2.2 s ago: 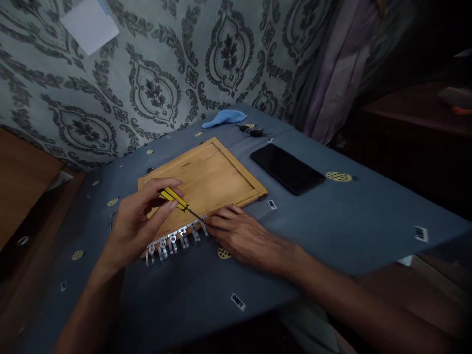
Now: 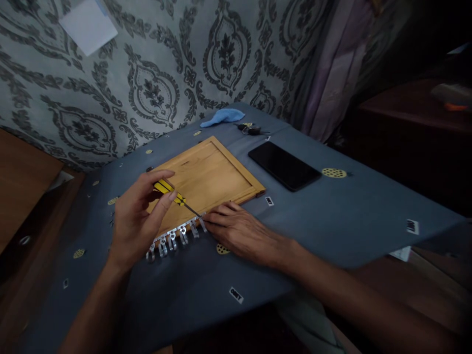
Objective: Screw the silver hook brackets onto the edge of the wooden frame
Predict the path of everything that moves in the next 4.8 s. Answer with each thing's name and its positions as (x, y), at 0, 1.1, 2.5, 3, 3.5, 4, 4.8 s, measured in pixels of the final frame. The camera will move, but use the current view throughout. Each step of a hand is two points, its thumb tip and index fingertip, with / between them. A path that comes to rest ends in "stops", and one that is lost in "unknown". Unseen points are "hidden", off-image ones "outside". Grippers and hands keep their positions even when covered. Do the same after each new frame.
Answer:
left hand: (176, 191)/(176, 175) (184, 198)/(186, 185) (187, 200)/(188, 182) (184, 199)/(186, 182) (180, 197)/(180, 180) (185, 198)/(188, 182) (187, 201)/(187, 181)

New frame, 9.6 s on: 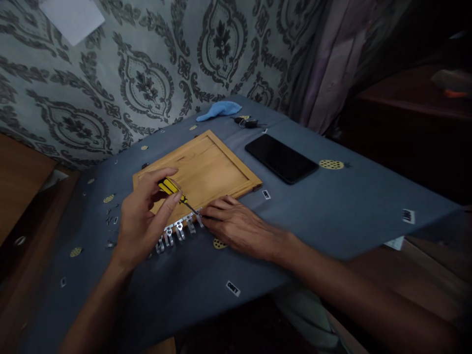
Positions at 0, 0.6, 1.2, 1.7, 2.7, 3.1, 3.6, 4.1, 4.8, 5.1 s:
yellow-handled screwdriver: (178, 196) (182, 198) (182, 197) (181, 197) (183, 199) (182, 197) (182, 196) (184, 196) (187, 197) (192, 198)
left hand: (179, 192)/(177, 172) (184, 195)/(185, 177) (185, 195)/(183, 176) (180, 198)/(184, 177) (186, 195)/(187, 179) (188, 194)/(187, 178) (186, 192)/(185, 176) (187, 192)/(192, 176) (184, 162)/(186, 181) (190, 148)/(191, 184)

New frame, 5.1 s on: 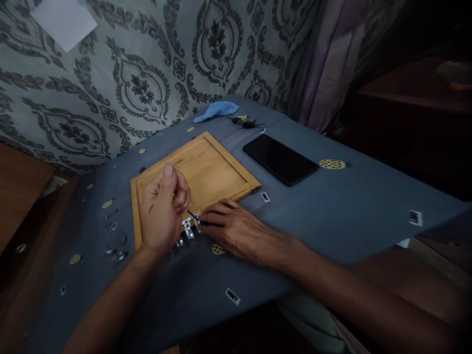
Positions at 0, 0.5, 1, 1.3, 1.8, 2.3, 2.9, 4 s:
yellow-handled screwdriver: (184, 207) (187, 208) (179, 200) (174, 204) (181, 209) (172, 206) (171, 207) (160, 198)
left hand: (180, 156)/(184, 191) (188, 165)/(192, 189) (180, 185)/(182, 181) (179, 185)/(179, 188) (177, 166)/(172, 208) (154, 166)/(158, 205) (147, 166)/(161, 201) (141, 169)/(149, 172)

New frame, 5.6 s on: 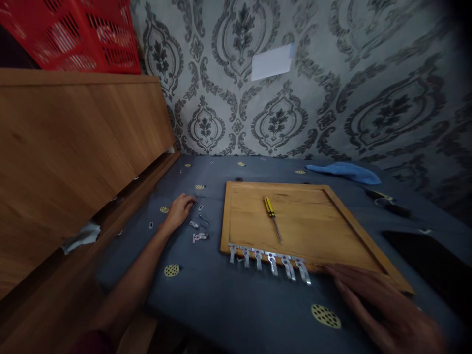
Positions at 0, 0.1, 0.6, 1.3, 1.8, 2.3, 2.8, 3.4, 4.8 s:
silver hook bracket: (204, 220) (204, 220) (204, 220) (242, 251) (252, 260) (248, 261) (261, 267) (339, 284) (327, 275)
left hand: (197, 204)/(196, 197) (197, 205)/(196, 198) (201, 217)/(202, 211) (241, 240)/(240, 231) (251, 240)/(249, 236) (249, 250)/(248, 242) (261, 258)/(257, 256) (303, 260)/(308, 258) (320, 292)/(332, 265)
right hand: (341, 290)/(323, 272) (339, 288)/(323, 270) (337, 290)/(323, 272) (250, 267)/(238, 248) (254, 273)/(251, 280) (250, 276)/(243, 279) (262, 286)/(256, 293) (346, 294)/(341, 310) (335, 286)/(329, 301)

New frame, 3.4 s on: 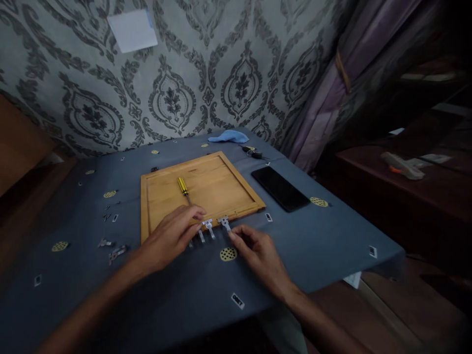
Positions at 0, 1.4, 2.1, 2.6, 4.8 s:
silver hook bracket: (226, 226) (221, 225) (221, 224) (221, 225) (119, 221)
left hand: (200, 224)/(205, 219) (221, 238)/(223, 214) (223, 237)/(222, 211) (220, 234)/(222, 211) (122, 224)/(116, 210)

